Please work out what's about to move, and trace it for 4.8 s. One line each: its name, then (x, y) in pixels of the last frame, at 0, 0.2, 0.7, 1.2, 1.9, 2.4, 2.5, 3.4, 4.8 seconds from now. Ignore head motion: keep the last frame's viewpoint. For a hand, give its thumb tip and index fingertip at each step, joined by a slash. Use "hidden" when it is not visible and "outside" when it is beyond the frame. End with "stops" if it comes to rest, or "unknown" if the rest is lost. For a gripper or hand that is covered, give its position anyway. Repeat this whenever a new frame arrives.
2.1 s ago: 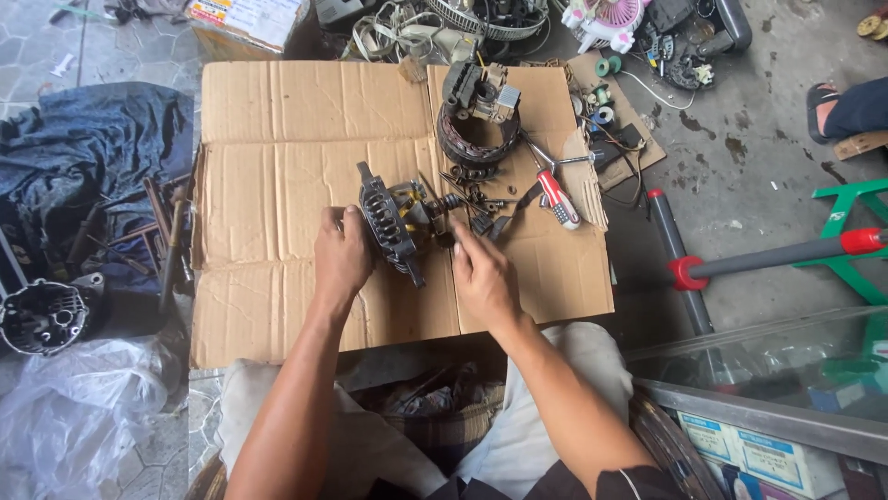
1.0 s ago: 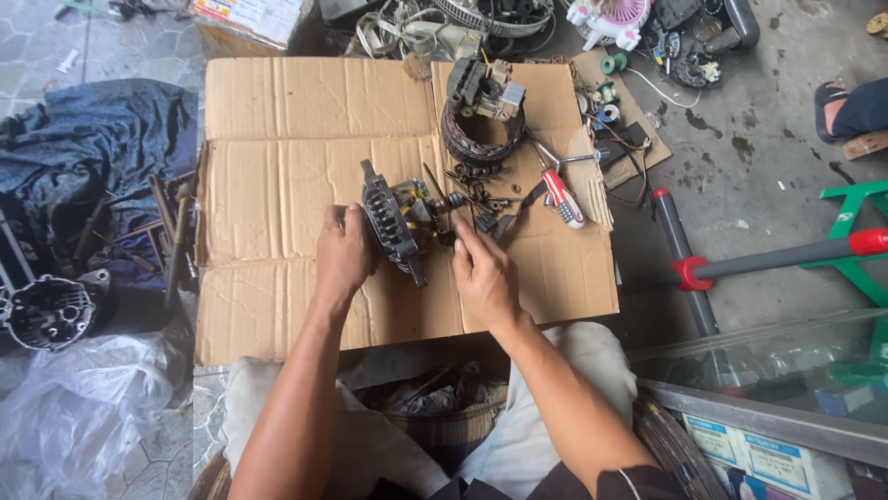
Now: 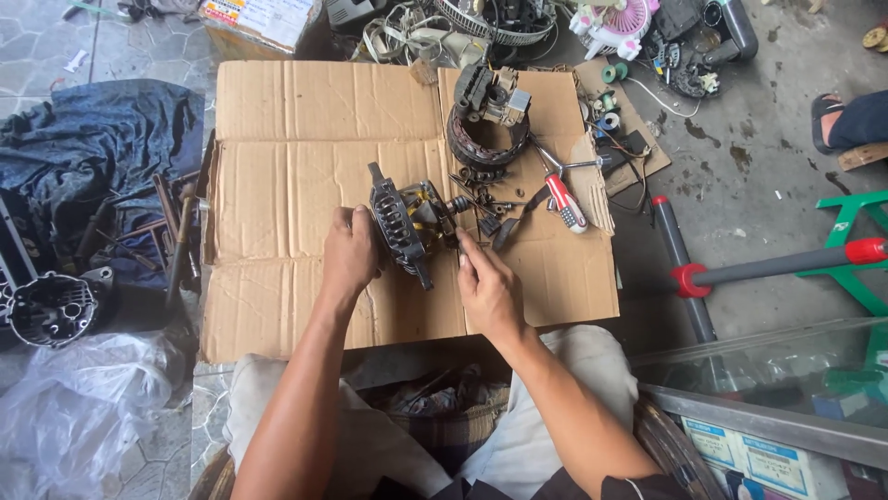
left hand: (365, 206)/(371, 222) (365, 205)/(371, 222) (365, 209)/(370, 224) (364, 207)/(370, 220) (366, 208)/(371, 222) (366, 206)/(371, 222) (367, 206)/(372, 222) (368, 222)/(352, 206) (365, 213)/(368, 218)

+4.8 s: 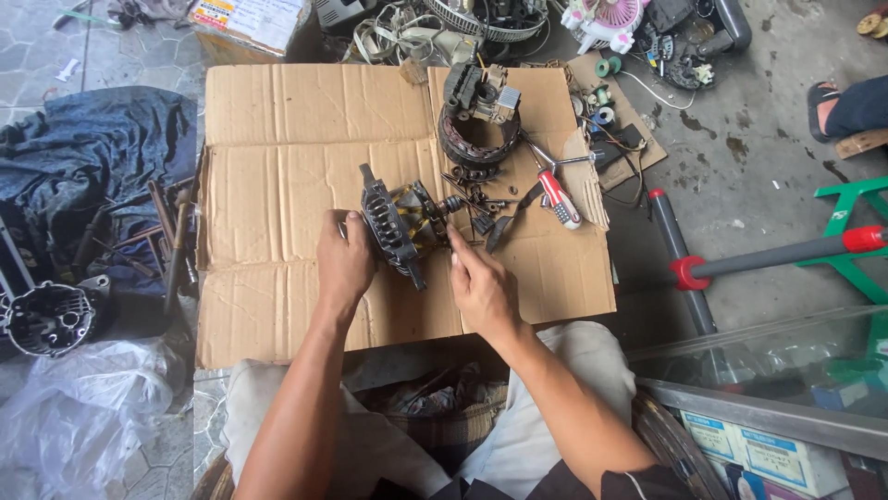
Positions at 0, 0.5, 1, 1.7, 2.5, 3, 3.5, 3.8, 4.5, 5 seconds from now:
thin metal file with dark handle: (441, 218) (448, 210) (445, 219) (463, 205) (490, 205) (459, 257) stops
dark sandpaper strip: (516, 208) (516, 208) (516, 208) (516, 208) (516, 208) (516, 208) (517, 221) (501, 235) (481, 198) (451, 236)
right hand: (460, 262)/(445, 228) (462, 251)/(452, 217) (465, 258)/(452, 222) (469, 243)/(458, 208) (508, 223)/(508, 203) (537, 227)/(535, 211) (508, 251)/(508, 245) (508, 257)/(504, 249) (521, 190)/(522, 183) (491, 277)/(489, 278)

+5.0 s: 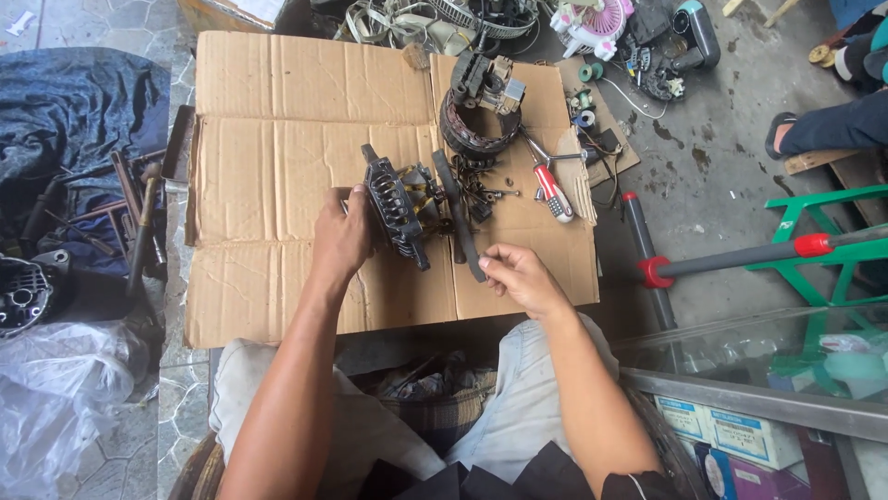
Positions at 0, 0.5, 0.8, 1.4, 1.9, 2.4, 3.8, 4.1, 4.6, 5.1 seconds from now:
dark sandpaper strip: (458, 215) (467, 210) (470, 193) (469, 194) (475, 202) (468, 204) (476, 201) stops
left hand: (368, 186)/(365, 196) (366, 188)/(367, 195) (366, 187)/(367, 193) (360, 193)/(351, 192) (360, 191)/(349, 186) (351, 183)/(350, 203) (334, 177)/(335, 198) (342, 176)/(341, 208) (337, 173)/(341, 211) (355, 195)/(335, 187)
right hand: (482, 264)/(480, 266) (449, 213)/(444, 188) (448, 207)/(439, 195) (441, 207)/(436, 195) (437, 203)/(432, 198) (434, 198)/(431, 196) stops

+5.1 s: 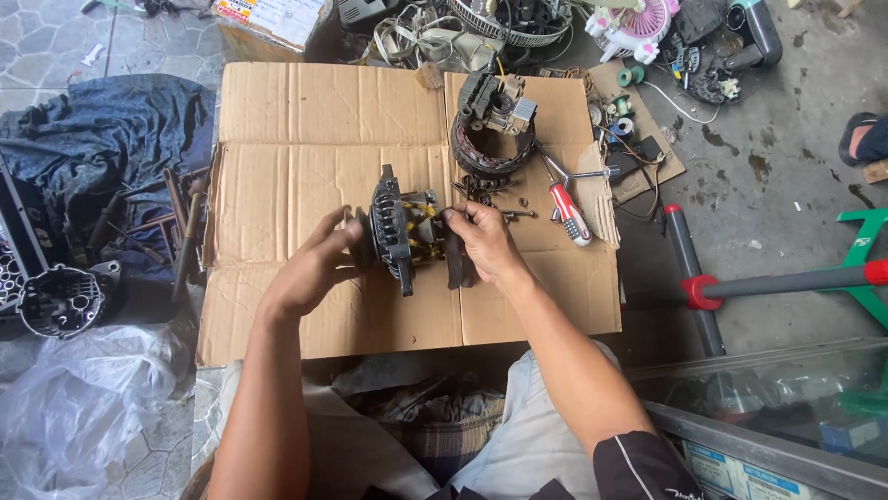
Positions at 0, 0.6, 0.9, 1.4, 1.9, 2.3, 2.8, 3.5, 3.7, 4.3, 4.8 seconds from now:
left hand: (362, 222)/(350, 210) (350, 201)/(355, 231) (370, 233)/(356, 207) (349, 201)/(355, 233) (347, 194)/(357, 241) (337, 200)/(354, 232) (370, 240)/(342, 206) (319, 197)/(343, 235) (361, 242)/(348, 212) (337, 194)/(351, 235) (320, 197)/(333, 222)

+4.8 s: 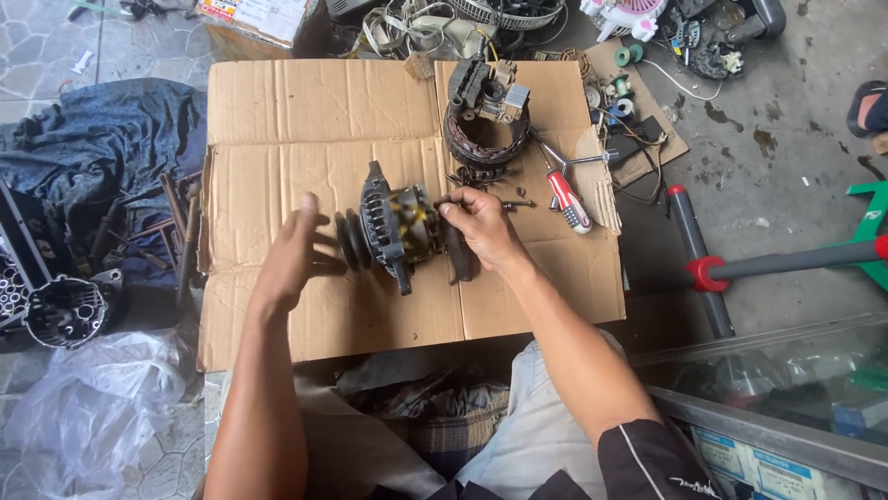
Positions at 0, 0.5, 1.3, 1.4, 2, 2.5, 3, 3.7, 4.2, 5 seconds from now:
left hand: (309, 193)/(326, 217) (354, 228)/(331, 201) (362, 240)/(334, 208) (362, 250)/(340, 206) (339, 213)/(353, 226) (333, 203)/(346, 222) (340, 200)/(347, 230) (360, 246)/(341, 200) (358, 240)/(345, 207) (354, 238)/(342, 205)

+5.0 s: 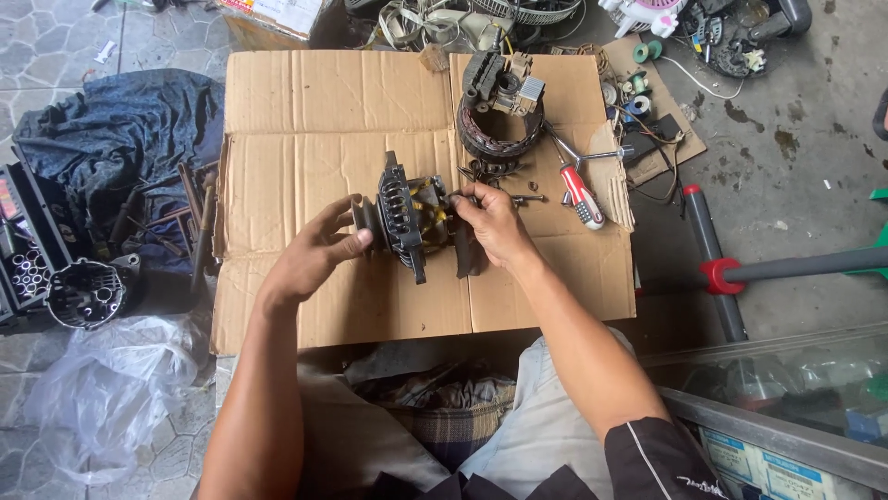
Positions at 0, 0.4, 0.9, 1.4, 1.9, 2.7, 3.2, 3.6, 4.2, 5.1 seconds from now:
left hand: (368, 232)/(356, 199) (374, 242)/(354, 193) (368, 240)/(351, 197) (364, 220)/(362, 207) (354, 211)/(357, 219) (378, 240)/(357, 205) (373, 233)/(360, 202) (373, 236)/(361, 202) (341, 193)/(361, 226) (353, 201)/(369, 223)

